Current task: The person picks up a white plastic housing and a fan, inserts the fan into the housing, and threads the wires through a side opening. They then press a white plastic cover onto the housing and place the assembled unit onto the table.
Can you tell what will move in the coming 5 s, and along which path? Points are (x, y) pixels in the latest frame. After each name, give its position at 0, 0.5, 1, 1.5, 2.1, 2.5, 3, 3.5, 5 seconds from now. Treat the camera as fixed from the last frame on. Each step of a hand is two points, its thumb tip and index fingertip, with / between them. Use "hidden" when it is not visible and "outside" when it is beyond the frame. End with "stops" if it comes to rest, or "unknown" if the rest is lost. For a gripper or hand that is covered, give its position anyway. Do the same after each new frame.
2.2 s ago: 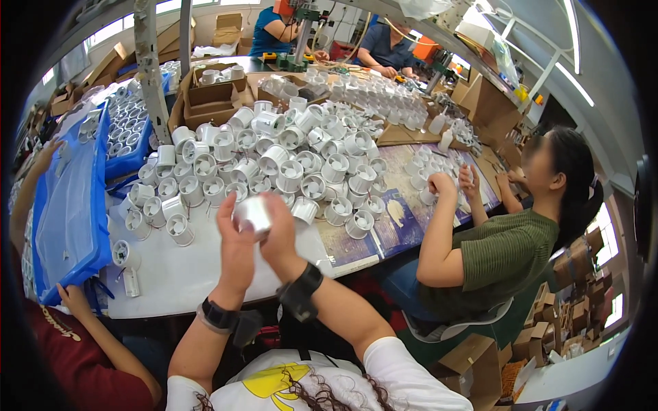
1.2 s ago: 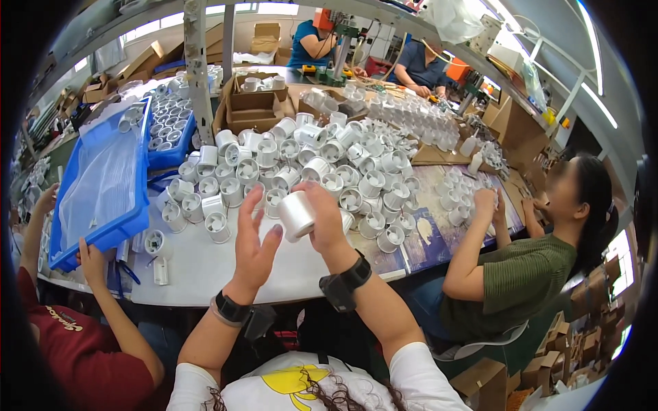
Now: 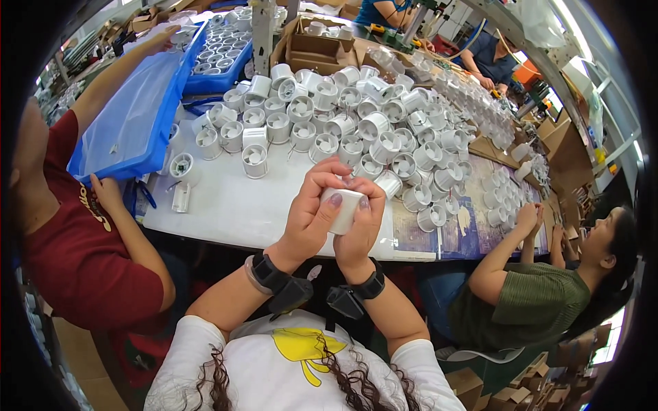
white fan housing with handle and circuit board: (342, 210) (328, 204) (335, 198) (316, 197) (317, 191) (310, 196) (323, 195) (330, 194) (323, 205)
left hand: (330, 199)/(342, 186) (318, 195)/(327, 187) (332, 204)/(332, 181) (310, 195)/(316, 157) (331, 198)/(319, 164) (329, 206)/(316, 171) (343, 217)/(324, 165) (310, 178)/(329, 157) (305, 181)/(310, 182)
right hand: (360, 204)/(354, 191) (329, 199)/(330, 189) (334, 188)/(332, 179) (348, 179)/(325, 172) (344, 179)/(336, 169) (338, 185)/(327, 177) (348, 179)/(337, 174) (363, 177)/(345, 169) (334, 183)/(325, 179)

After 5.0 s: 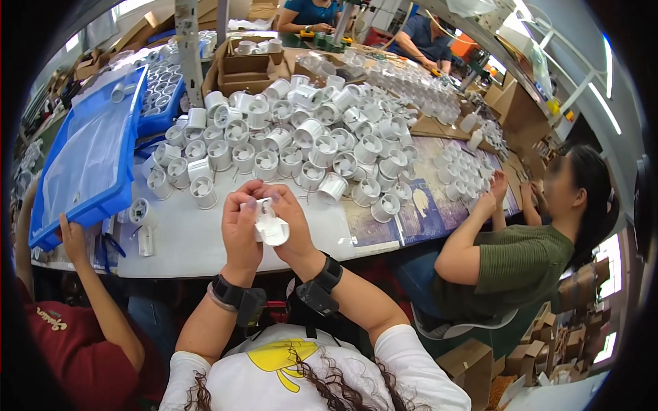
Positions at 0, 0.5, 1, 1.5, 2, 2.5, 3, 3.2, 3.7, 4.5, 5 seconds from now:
white fan housing with handle and circuit board: (268, 220) (271, 215) (277, 196) (261, 198) (257, 201) (273, 211) (261, 201) (252, 205) (262, 212) (246, 202) (172, 224)
left hand: (247, 201)/(251, 201) (250, 201)/(259, 186) (282, 215)/(259, 168) (269, 212)/(250, 170) (269, 204)/(255, 179) (252, 203)/(258, 171) (241, 183)/(251, 170) (232, 184)/(241, 175) (240, 193)/(252, 177) (232, 201)/(229, 192) (197, 227)/(192, 217)
right hand: (274, 196)/(265, 195) (285, 191)/(273, 191) (326, 175)/(306, 171) (293, 217)/(296, 197) (283, 227)/(293, 206) (305, 223)/(289, 212) (288, 212)/(280, 206) (280, 215)/(274, 209) (283, 234)/(279, 209) (270, 227)/(264, 215) (233, 261)/(223, 235)

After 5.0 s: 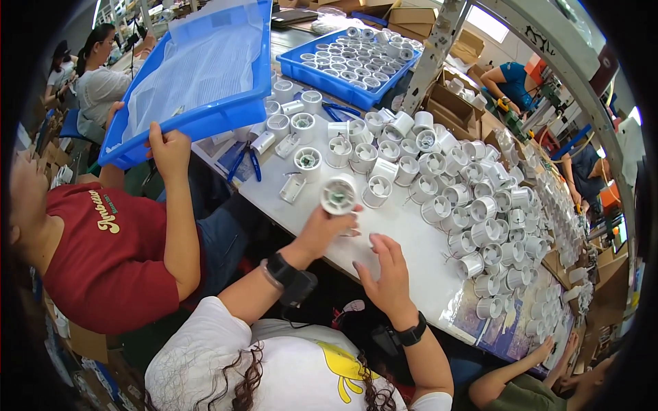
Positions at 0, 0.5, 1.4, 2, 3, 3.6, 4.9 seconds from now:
white fan housing with handle and circuit board: (338, 197) (322, 178) stops
left hand: (356, 216)/(353, 202) (332, 201)/(319, 185) (322, 186)/(317, 161) outside/(567, 397) (241, 337)/(292, 338) (345, 325)/(402, 334) unknown
right hand: (361, 265)/(373, 240) (394, 284)/(405, 260) (383, 281)/(399, 257) (381, 279)/(397, 257) (385, 280)/(401, 258) (386, 280)/(400, 258) (394, 283)/(404, 261)

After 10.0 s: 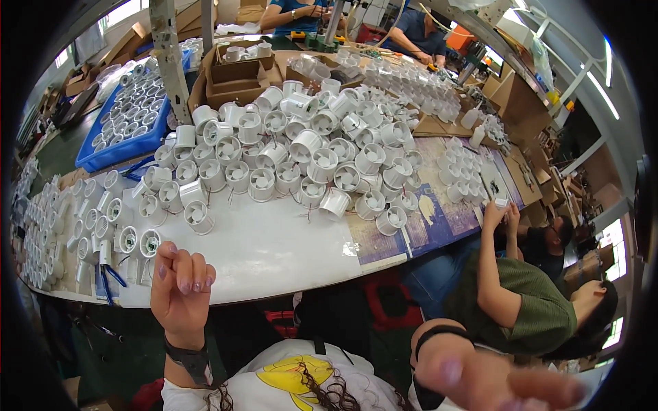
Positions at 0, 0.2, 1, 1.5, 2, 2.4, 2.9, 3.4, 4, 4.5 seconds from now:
white fan housing with handle and grille: (114, 182) (114, 182) (114, 182) (114, 182) (114, 182) (114, 182) (119, 134) (267, 250) (266, 238) (246, 232)
left hand: (166, 267)/(172, 246) (174, 251)/(171, 228) (188, 219)/(184, 211) (104, 164)/(103, 167) (113, 179)/(106, 173) (119, 187)/(107, 174) (104, 146)/(106, 139) (231, 231)/(279, 221) (241, 234)/(265, 226) (258, 254)/(257, 240)
right hand: (505, 334)/(515, 285) (444, 185)/(440, 160) (267, 181)/(265, 180) (283, 211)/(279, 201) (264, 274)/(263, 234) (266, 272)/(263, 234) (275, 230)/(272, 224) (288, 183)/(270, 177) (256, 255)/(258, 203) (316, 181)/(310, 171)

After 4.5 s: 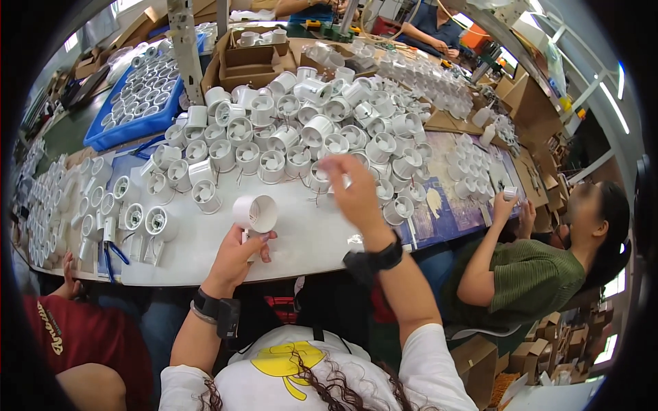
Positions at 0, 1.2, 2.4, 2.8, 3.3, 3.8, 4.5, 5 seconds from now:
white fan housing with handle and grille: (255, 215) (242, 219) (236, 206) (236, 213) (242, 208) (254, 206) (263, 202) (260, 210)
white fan insert with wires: hidden (298, 134) (279, 228) (282, 235) (284, 228) (297, 228) (282, 230) (277, 241)
left hand: (266, 238)/(265, 224) (251, 239)/(251, 228) (261, 220)/(254, 205) (262, 225)/(254, 208) (262, 223)/(256, 207) (259, 229)/(257, 204) (262, 221)/(257, 198) (258, 228)/(255, 208)
right hand: (329, 167)/(325, 156) (300, 145)/(311, 112) (270, 239)/(269, 210) (274, 239)/(270, 222) (275, 227)/(277, 223) (289, 218)/(288, 213) (284, 219)/(278, 212) (277, 229)/(271, 225)

